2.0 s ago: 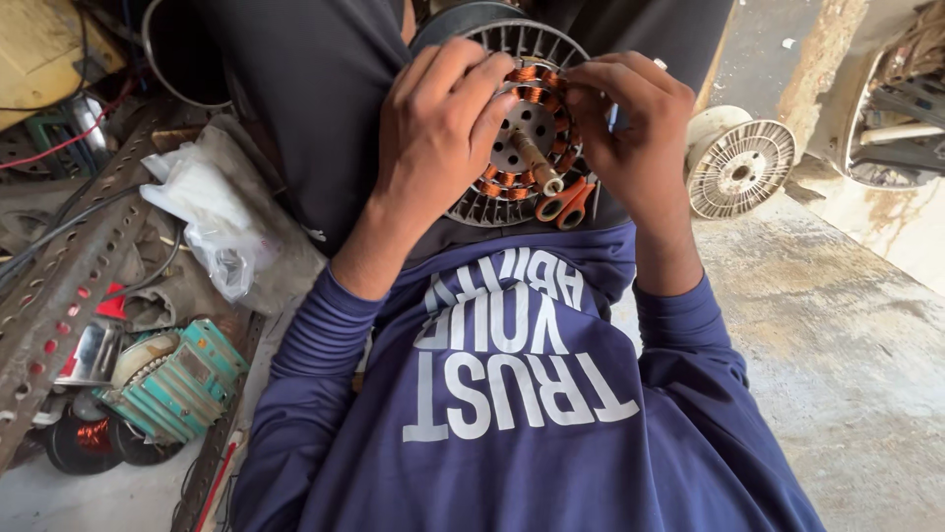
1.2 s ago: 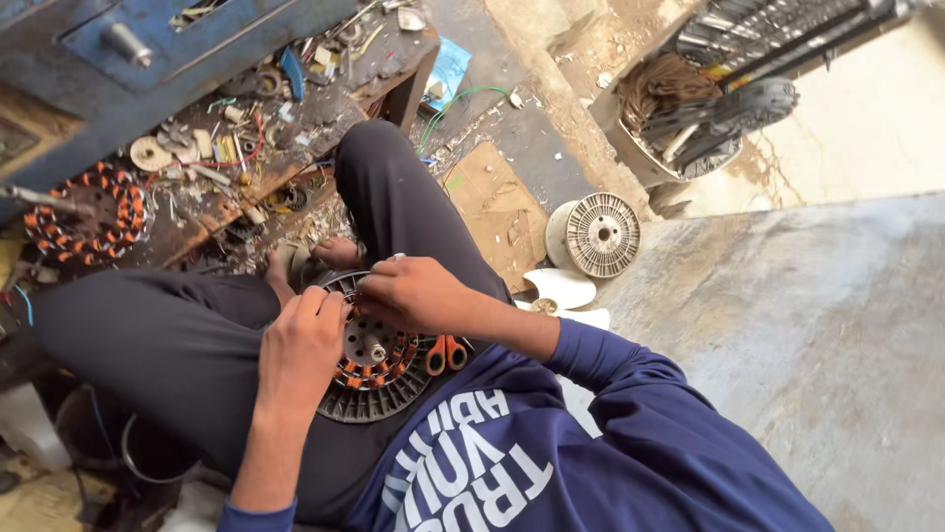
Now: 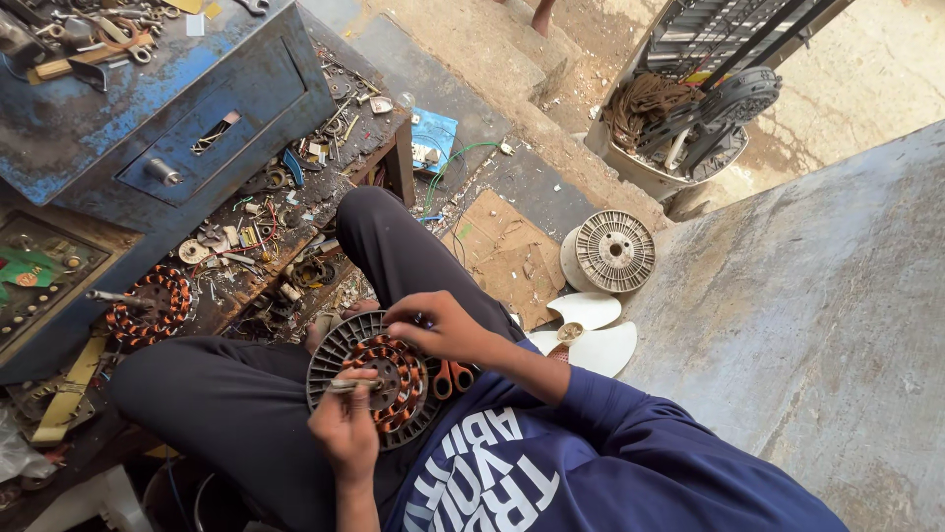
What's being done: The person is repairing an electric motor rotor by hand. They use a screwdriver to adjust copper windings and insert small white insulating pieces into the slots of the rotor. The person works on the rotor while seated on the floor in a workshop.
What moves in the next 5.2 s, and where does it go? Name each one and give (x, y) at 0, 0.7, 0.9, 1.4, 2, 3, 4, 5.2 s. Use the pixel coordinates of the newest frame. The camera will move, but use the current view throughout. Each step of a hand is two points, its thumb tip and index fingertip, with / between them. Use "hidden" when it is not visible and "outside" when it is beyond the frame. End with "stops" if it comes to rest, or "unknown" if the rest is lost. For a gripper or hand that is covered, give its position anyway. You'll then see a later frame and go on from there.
copper-wound motor rotor with shaft: (381, 383) (366, 378) (368, 379) (365, 365) (361, 352) (340, 357) (344, 341) (355, 356)
left hand: (360, 379)/(367, 372) (275, 416)/(263, 385) (359, 380)/(311, 363) (343, 390)/(325, 367) (341, 374)/(337, 353) (338, 362)/(321, 361) (341, 346)/(312, 346) (349, 326)/(335, 302)
right hand: (390, 331)/(383, 319) (384, 322)/(364, 342) (382, 325)/(361, 343) (363, 335)/(344, 327) (397, 331)/(375, 309) (343, 349)/(332, 350) (392, 311)/(383, 303) (361, 331)/(356, 323)

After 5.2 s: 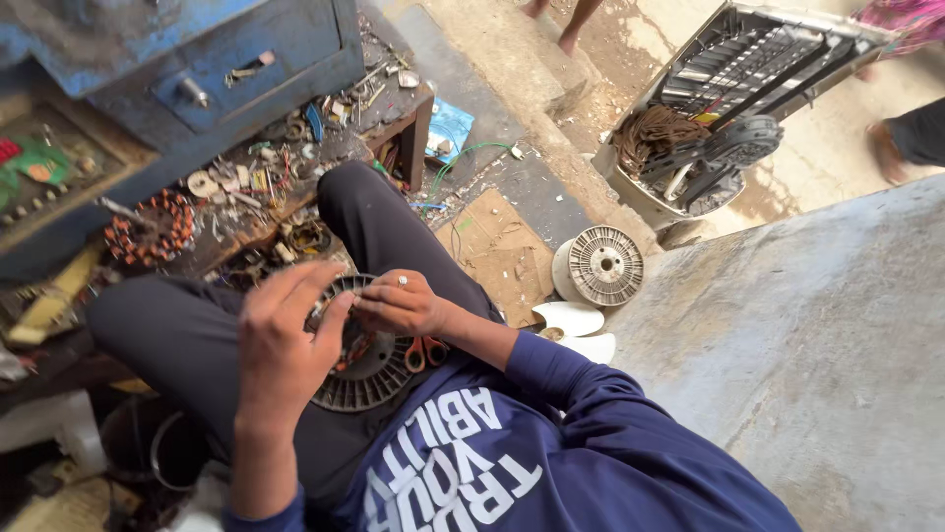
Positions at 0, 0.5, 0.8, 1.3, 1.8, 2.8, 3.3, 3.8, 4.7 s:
copper-wound motor rotor with shaft: (351, 334) (345, 323) (337, 341) (345, 381) (346, 386) (354, 375) (345, 354) (346, 352) (337, 359)
left hand: (354, 298)/(345, 274) (337, 316)/(321, 293) (294, 329)/(284, 311) (302, 366)/(299, 355) (303, 372)/(303, 363) (302, 359)/(301, 346) (295, 360)/(295, 348) (281, 363)/(295, 345) (276, 367)/(290, 350)
right hand: (361, 311)/(358, 302) (376, 309)/(353, 268) (366, 313)/(324, 273) (354, 349)/(323, 328) (353, 361)/(327, 332) (367, 319)/(342, 300) (385, 308)/(371, 298) (389, 301)/(379, 291) (374, 312)/(353, 310)

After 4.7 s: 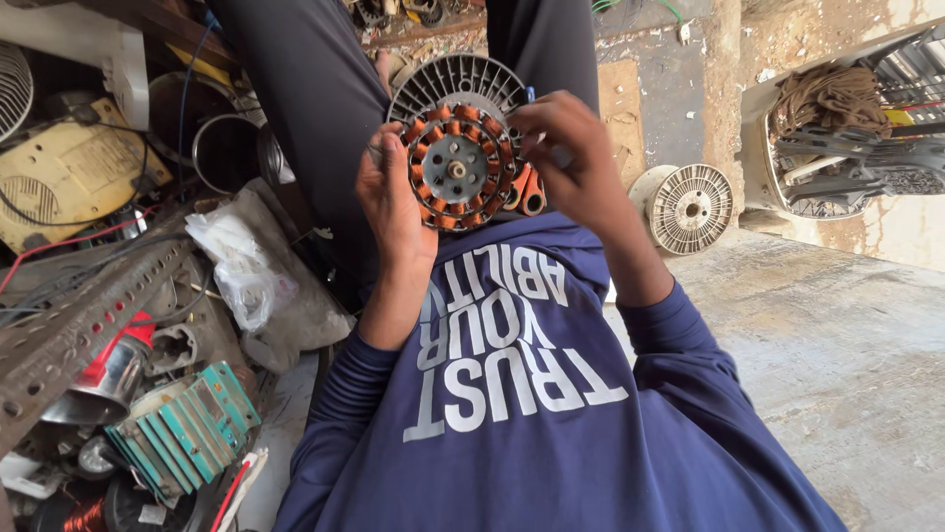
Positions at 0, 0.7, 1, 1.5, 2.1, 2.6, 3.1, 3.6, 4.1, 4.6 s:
copper-wound motor rotor with shaft: (456, 168) (458, 160) (457, 161) (459, 162) (444, 173) (445, 138) (463, 94) (446, 109) (439, 111) (434, 115)
left hand: (389, 137)/(407, 129) (386, 133)/(408, 122) (381, 135)/(410, 121) (383, 134)/(414, 120) (370, 137)/(396, 125) (447, 134)/(429, 92) (467, 102)/(459, 68) (452, 111)/(433, 79) (444, 127)/(429, 95) (437, 132)/(424, 98)
right hand: (527, 144)/(513, 126) (488, 200)/(468, 181) (474, 204)/(461, 186) (463, 118)/(456, 98) (420, 144)/(407, 122) (469, 123)/(470, 83) (506, 95)/(511, 71) (498, 103)/(501, 75) (469, 118)/(475, 80) (457, 133)/(467, 83)

